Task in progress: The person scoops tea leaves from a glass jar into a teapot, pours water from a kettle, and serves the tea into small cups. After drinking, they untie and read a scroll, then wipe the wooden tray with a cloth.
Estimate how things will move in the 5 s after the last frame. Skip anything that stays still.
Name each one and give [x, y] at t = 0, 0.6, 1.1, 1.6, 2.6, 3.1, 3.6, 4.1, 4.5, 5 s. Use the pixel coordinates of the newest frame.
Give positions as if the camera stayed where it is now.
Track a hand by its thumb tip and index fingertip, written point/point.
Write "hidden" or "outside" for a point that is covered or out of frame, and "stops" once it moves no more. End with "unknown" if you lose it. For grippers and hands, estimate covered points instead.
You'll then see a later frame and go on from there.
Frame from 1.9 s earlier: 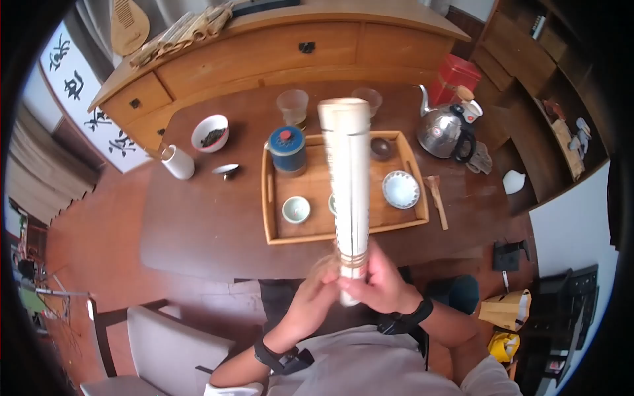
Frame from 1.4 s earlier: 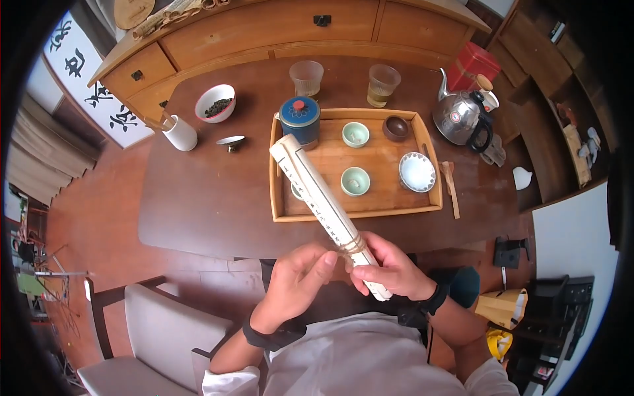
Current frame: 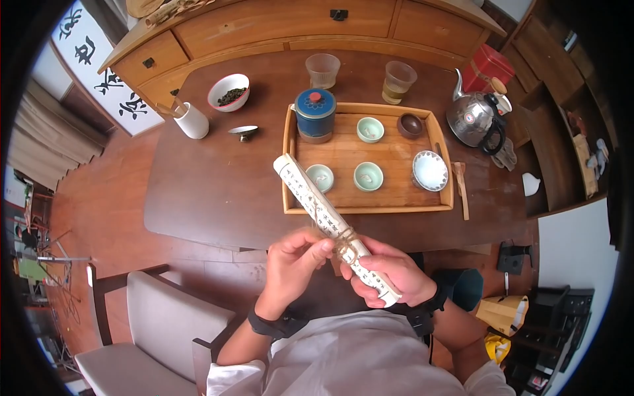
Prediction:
paper calligraphy scroll: [335, 230] [333, 230] [332, 233] [311, 227] [318, 271] [340, 221] [347, 244] [375, 253] [410, 242] [392, 239]
brown twine string: [343, 243] [334, 239] [307, 239] [321, 251] [307, 258] [295, 217] [266, 207] [254, 213] [252, 216] [213, 205]
left hand: [328, 240]/[328, 248] [297, 224]/[303, 232] [211, 201]/[224, 215] [317, 265]/[314, 258] [267, 242]/[264, 239] [225, 218]/[222, 218] [165, 184]/[168, 188] [145, 190]/[146, 193] [134, 188]/[136, 190] [139, 186]/[142, 187]
right hand: [363, 259]/[338, 241] [364, 257]/[338, 241] [365, 267]/[339, 248] [341, 279]/[327, 237] [372, 269]/[363, 262] [390, 253]/[393, 231] [395, 271]/[396, 253] [416, 282]/[419, 260] [438, 284]/[441, 263] [420, 284]/[423, 261]

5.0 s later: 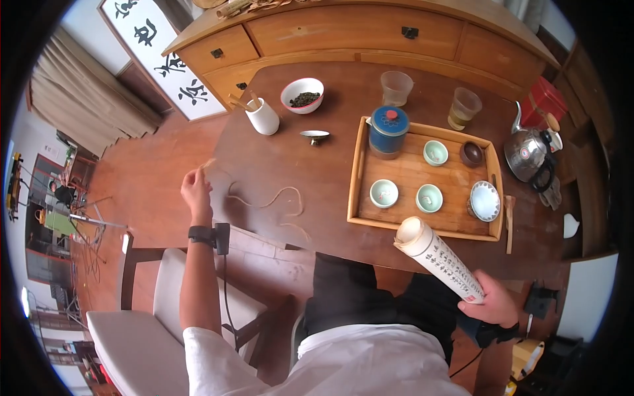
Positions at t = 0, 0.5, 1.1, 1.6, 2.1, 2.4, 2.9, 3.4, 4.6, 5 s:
paper calligraphy scroll: [442, 261] [366, 169] [345, 106] [327, 115] [386, 197] [371, 222] [366, 228] [362, 239] [367, 238] [382, 238]
brown twine string: [272, 201] [282, 205] [279, 201] [297, 199] [306, 191] stops
left hand: [200, 169]/[203, 171] [245, 159]/[242, 156] [264, 198]/[265, 194] [269, 209]/[270, 201] [296, 199]/[290, 181] [355, 245]/[358, 207] [397, 250]/[378, 213] [386, 258]/[368, 210] [345, 231]/[327, 192] [356, 250]/[350, 204]
right hand: [459, 308]/[465, 287] [366, 263]/[366, 217] [315, 183]/[322, 174] [333, 195]/[338, 175] [405, 259]/[391, 241] [411, 278]/[371, 255] [391, 277]/[381, 250] [406, 262]/[395, 254] [416, 259]/[407, 238] [422, 254]/[412, 228]

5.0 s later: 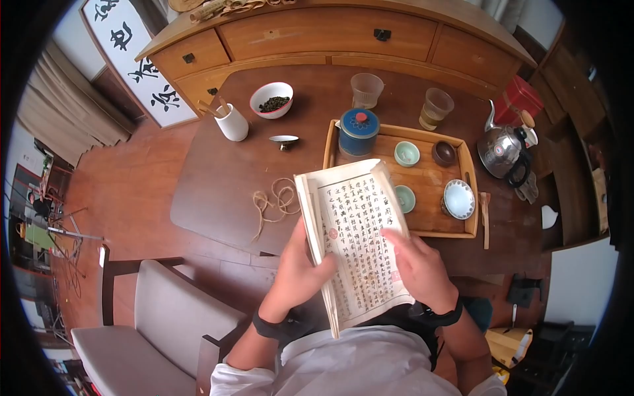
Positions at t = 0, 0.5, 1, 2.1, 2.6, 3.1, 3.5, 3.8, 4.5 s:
paper calligraphy scroll: [355, 243] [360, 244] [361, 243] [360, 244] [368, 244] [369, 273] [365, 271] [360, 272] [351, 268]
left hand: [329, 255]/[320, 209] [307, 247]/[318, 221] [306, 247]/[315, 221] [312, 249]/[321, 222] [344, 265]/[338, 225] [343, 242]/[355, 224] [314, 234]/[347, 221] [313, 234]/[341, 221] [304, 230]/[323, 212]
right hand: [397, 256]/[385, 231] [406, 257]/[414, 213] [406, 256]/[415, 213] [401, 264]/[411, 219] [391, 254]/[388, 233] [371, 271]/[361, 260] [377, 292]/[352, 302] [375, 286]/[350, 289] [373, 285]/[340, 302]

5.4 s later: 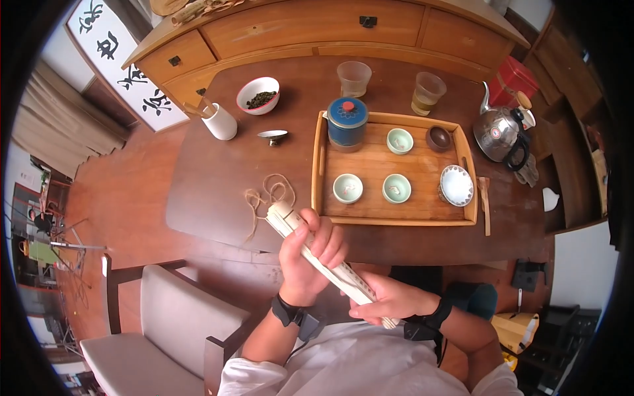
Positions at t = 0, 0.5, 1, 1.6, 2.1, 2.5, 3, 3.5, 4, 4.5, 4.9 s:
paper calligraphy scroll: [332, 265] [342, 237] [346, 233] [367, 232] [371, 239] [380, 226] [358, 247] [354, 253] [422, 244] [408, 273] [383, 215]
left hand: [299, 225]/[312, 224] [364, 261]/[346, 217] [343, 236]/[324, 203] [344, 231]/[315, 196] [343, 230]/[339, 207] [332, 234]/[329, 211] [295, 213]/[285, 186] [304, 227]/[310, 207] [350, 255]/[361, 237] [365, 253]/[370, 233] [346, 242]/[351, 220]
right hand: [351, 312]/[347, 296] [363, 278]/[358, 263] [365, 282]/[363, 257] [384, 255]/[403, 218] [385, 255]/[400, 212] [433, 234]/[446, 196] [423, 261]/[423, 228] [408, 274]/[397, 255] [425, 242]/[418, 230] [415, 257]/[412, 238] [418, 256]/[411, 242]

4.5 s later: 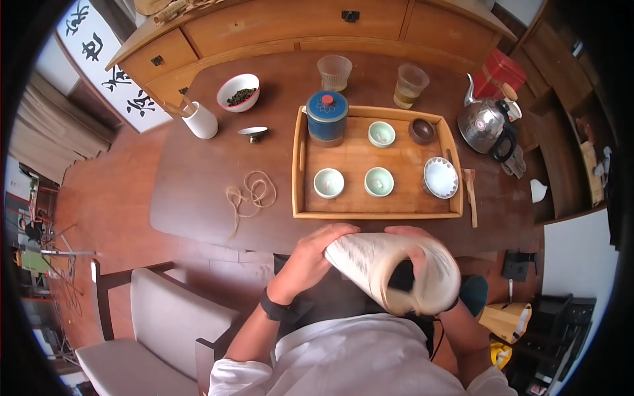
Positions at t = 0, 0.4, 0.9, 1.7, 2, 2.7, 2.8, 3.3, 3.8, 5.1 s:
paper calligraphy scroll: [393, 267] [365, 208] [361, 220] [374, 248] [373, 240] [379, 227] [377, 229] [372, 238] [350, 268] [426, 264]
left hand: [348, 249]/[352, 228] [327, 237]/[331, 215] [312, 218]/[325, 209] [345, 244]/[346, 240] [344, 244]/[344, 225] [360, 251]/[364, 220] [361, 253]/[366, 222] [373, 269]/[355, 214] [340, 235]/[345, 208] [311, 223]/[307, 206]
right hand: [400, 251]/[395, 231] [402, 250]/[395, 236] [414, 223]/[397, 211] [395, 258]/[390, 235] [394, 249]/[391, 233] [377, 247]/[383, 208] [375, 242]/[384, 209] [370, 252]/[372, 215] [375, 279]/[342, 283] [371, 257]/[388, 254]

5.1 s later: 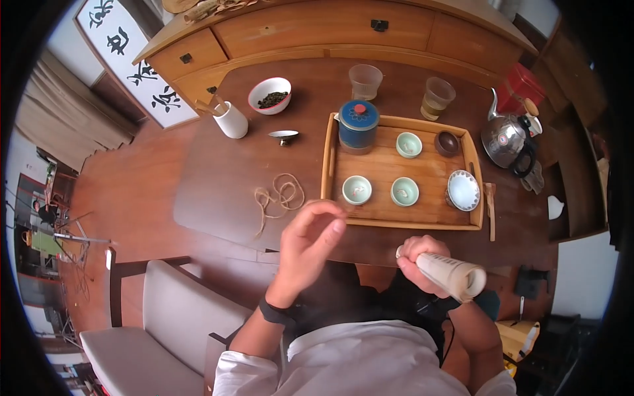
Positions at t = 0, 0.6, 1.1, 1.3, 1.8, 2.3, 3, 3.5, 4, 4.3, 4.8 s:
paper calligraphy scroll: [446, 273] [434, 231] [345, 222] [329, 243] [355, 231] [372, 227] [399, 220] [371, 224] [370, 234] [381, 238] [348, 299]
brown twine string: [278, 198] [276, 193] [302, 245] [345, 275] [338, 258] [348, 255] [363, 251] [362, 253] [391, 266] [385, 268] [368, 287]
left hand: [342, 228]/[339, 211] [283, 213]/[284, 205] [319, 270]/[320, 264] [328, 283]/[329, 275] [296, 241]/[295, 234] [339, 302]/[345, 293] [334, 245]/[334, 245] [346, 272]/[342, 272] [376, 280]/[377, 256] [339, 269]/[345, 282] [326, 240]/[336, 253]
right hand: [394, 263]/[411, 262] [395, 272]/[393, 247] [334, 265]/[342, 221] [327, 271]/[337, 242] [369, 284]/[360, 241] [354, 304]/[362, 281] [397, 280]/[374, 249] [368, 255]/[383, 233] [394, 236]/[366, 258] [405, 230]/[364, 256] [365, 277]/[341, 302]

